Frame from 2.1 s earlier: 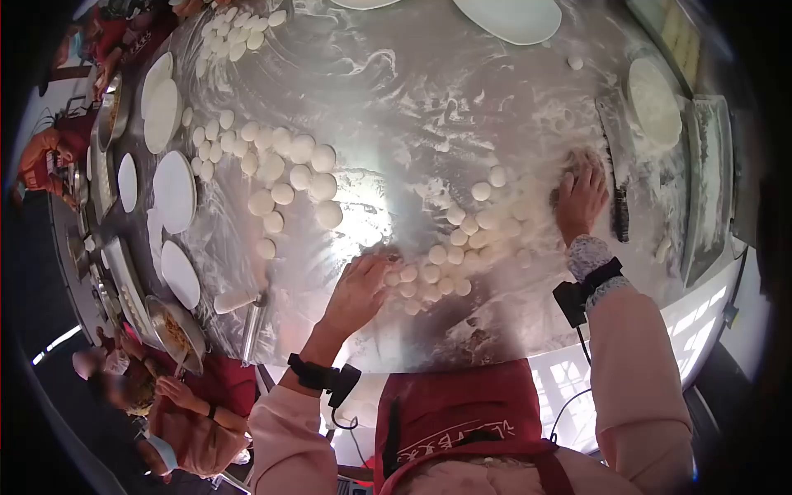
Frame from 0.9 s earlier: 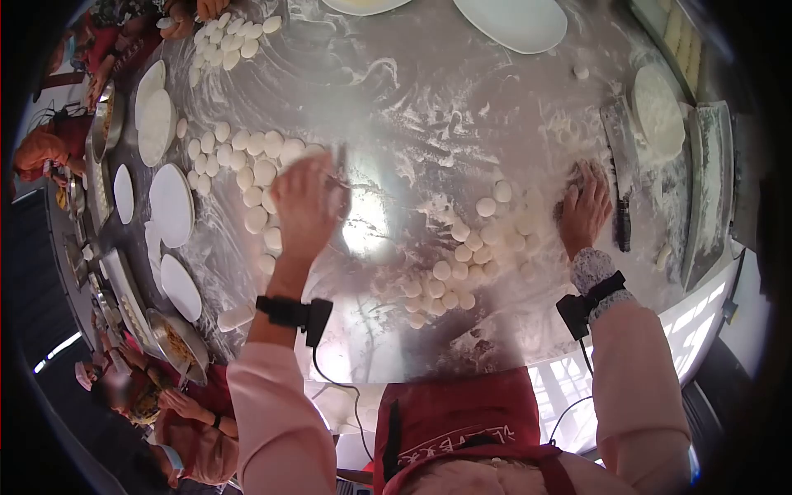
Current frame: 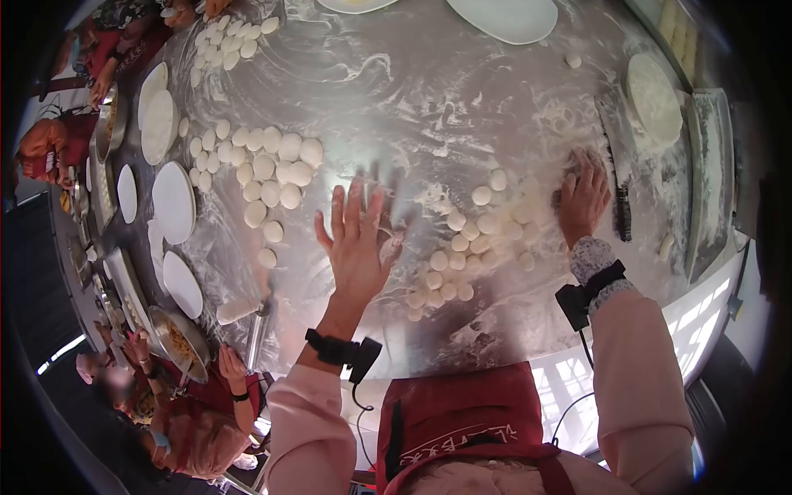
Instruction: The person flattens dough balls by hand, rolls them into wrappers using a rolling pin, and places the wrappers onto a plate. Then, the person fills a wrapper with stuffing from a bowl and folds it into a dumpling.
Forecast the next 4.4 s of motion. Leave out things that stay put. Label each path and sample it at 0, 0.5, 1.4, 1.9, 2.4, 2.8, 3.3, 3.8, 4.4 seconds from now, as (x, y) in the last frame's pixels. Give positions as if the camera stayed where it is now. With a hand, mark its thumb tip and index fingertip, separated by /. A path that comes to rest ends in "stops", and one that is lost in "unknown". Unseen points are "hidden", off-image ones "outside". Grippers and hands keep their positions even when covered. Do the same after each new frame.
white dough piece: hidden hidden hidden (439, 216) hidden hidden hidden hidden (327, 238)
left hand: (398, 233)/(374, 189) (386, 222)/(373, 196) (422, 200)/(423, 160) (449, 229)/(453, 209) (454, 169)/(452, 125) (447, 165)/(446, 133) (441, 156)/(432, 122) (476, 126)/(483, 86) (512, 170)/(520, 129)

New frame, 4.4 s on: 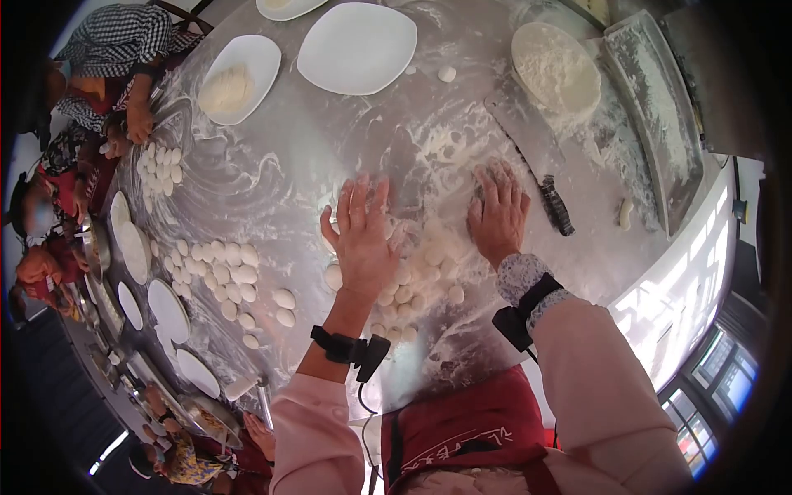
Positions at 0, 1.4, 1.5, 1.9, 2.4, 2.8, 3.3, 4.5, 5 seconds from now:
white dough piece: hidden hidden hidden (332, 321) (288, 272) stops
left hand: (400, 227)/(390, 190) (368, 363)/(361, 346) (366, 355)/(359, 340) (332, 332)/(320, 320) (288, 298)/(258, 272) (329, 283)/(312, 258) (380, 345)/(371, 326) (341, 310)/(327, 297) (324, 309)/(307, 289)

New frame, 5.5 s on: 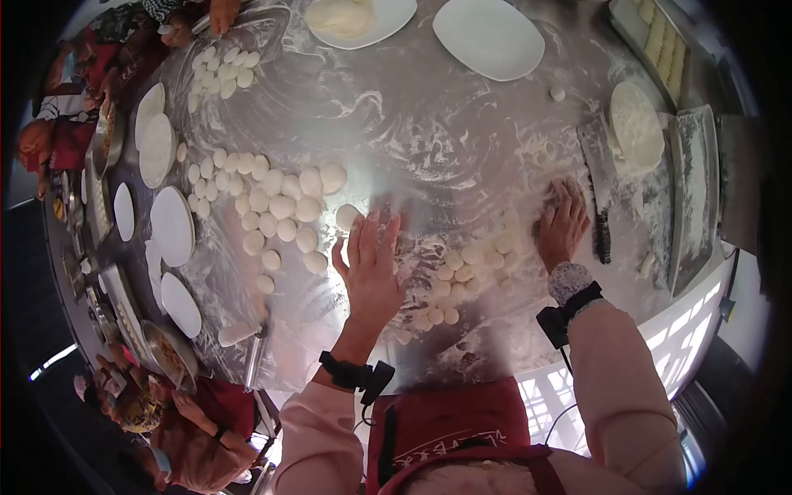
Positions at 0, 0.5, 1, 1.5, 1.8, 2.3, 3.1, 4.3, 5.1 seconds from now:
white dough piece: (381, 260) (367, 254) (354, 249) stops
white dough piece: hidden hidden (441, 271) (433, 262) (429, 264) (413, 238) hidden (372, 223) hidden
left hand: (398, 265)/(396, 226) (404, 233)/(397, 211) (449, 279)/(447, 266) (442, 264)/(438, 258) (433, 263)/(433, 253) (416, 248)/(413, 225) (434, 202)/(439, 170) (453, 247)/(464, 215) (438, 302)/(441, 283)

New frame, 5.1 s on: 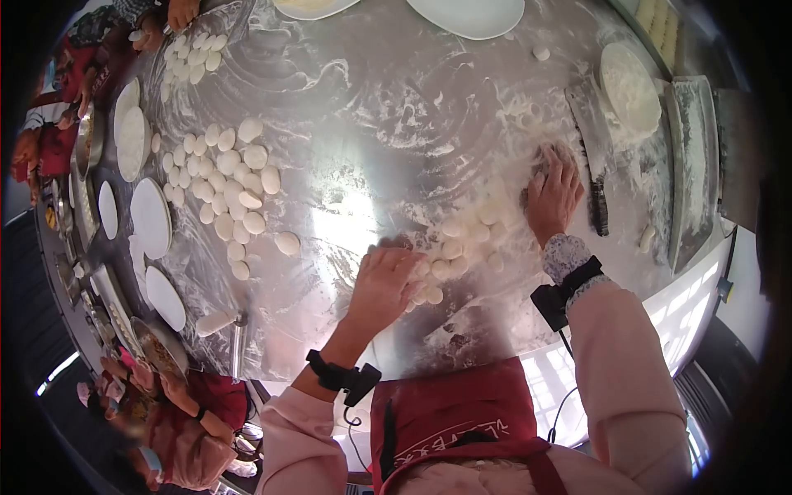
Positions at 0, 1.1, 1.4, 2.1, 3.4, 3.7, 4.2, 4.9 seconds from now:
white dough piece: (421, 269) (327, 240) (302, 232) stops
white dough piece: hidden hidden hidden hidden (381, 266) (370, 263) (350, 257) (323, 249)
left hand: (418, 280)/(419, 258) (348, 189)/(337, 158) (450, 241)/(465, 228) (434, 198)/(438, 158) (387, 274)/(377, 246) (427, 225)/(432, 186) (336, 220)/(332, 190) (392, 277)/(380, 255)

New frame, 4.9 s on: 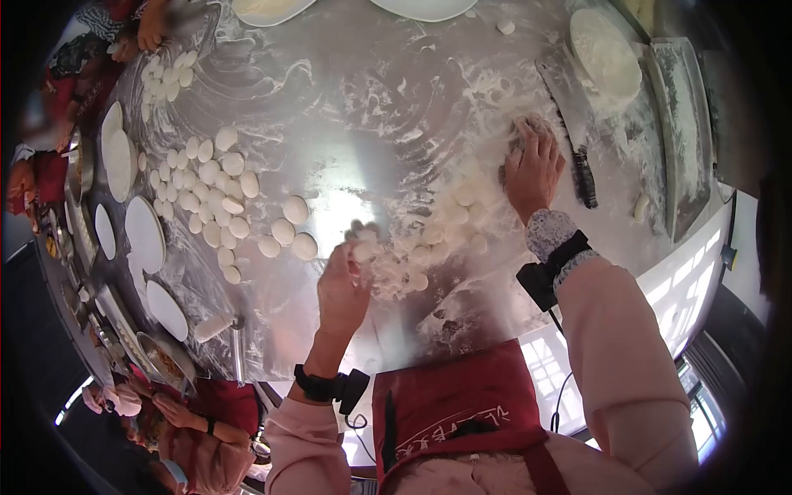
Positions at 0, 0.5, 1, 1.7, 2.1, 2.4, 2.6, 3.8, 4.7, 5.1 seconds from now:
white dough piece: (364, 251) (328, 194) stops
white dough piece: hidden (358, 210) (358, 210) (358, 210) (361, 227) (363, 237) (346, 246) hidden (315, 224) (315, 224)
white dough piece: hidden (379, 248) (364, 227) (364, 227) (384, 228) (375, 240) (375, 240) hidden (389, 252) (386, 245)
left hand: (372, 267)/(358, 246) (385, 258)/(371, 238) (342, 157)/(315, 121) (366, 235)/(348, 224) (390, 240)/(377, 231) (374, 247)/(361, 239) (361, 258)/(349, 246) (349, 214)/(338, 184) (398, 265)/(388, 246) (387, 257)/(375, 239)

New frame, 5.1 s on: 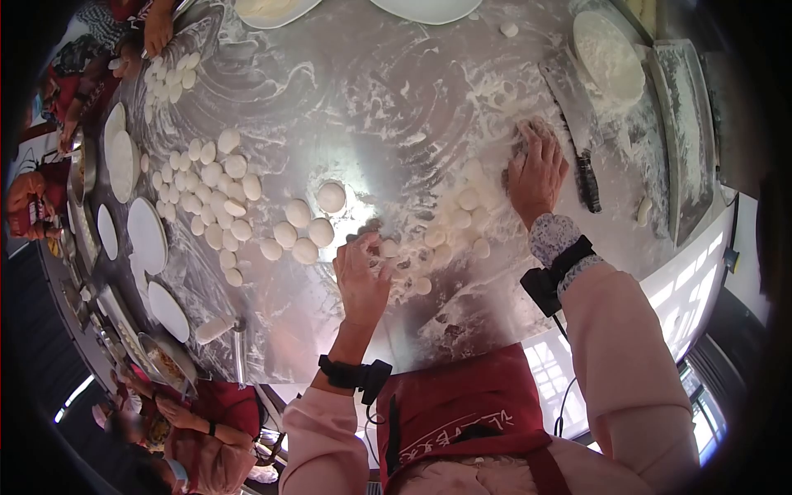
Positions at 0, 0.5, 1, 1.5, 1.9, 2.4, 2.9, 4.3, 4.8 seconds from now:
white dough piece: (389, 249) (371, 244) (352, 240) (335, 236) stops
white dough piece: hidden hidden hidden (415, 235) (396, 219) (359, 208) (321, 196) stops
left hand: (390, 261)/(377, 243) (409, 252)/(381, 209) (344, 192)/(321, 164) (418, 247)/(417, 224) (389, 222)/(384, 191) (412, 173)/(419, 135) (460, 176)/(465, 155) (440, 128)/(433, 97) (467, 101)/(467, 64)

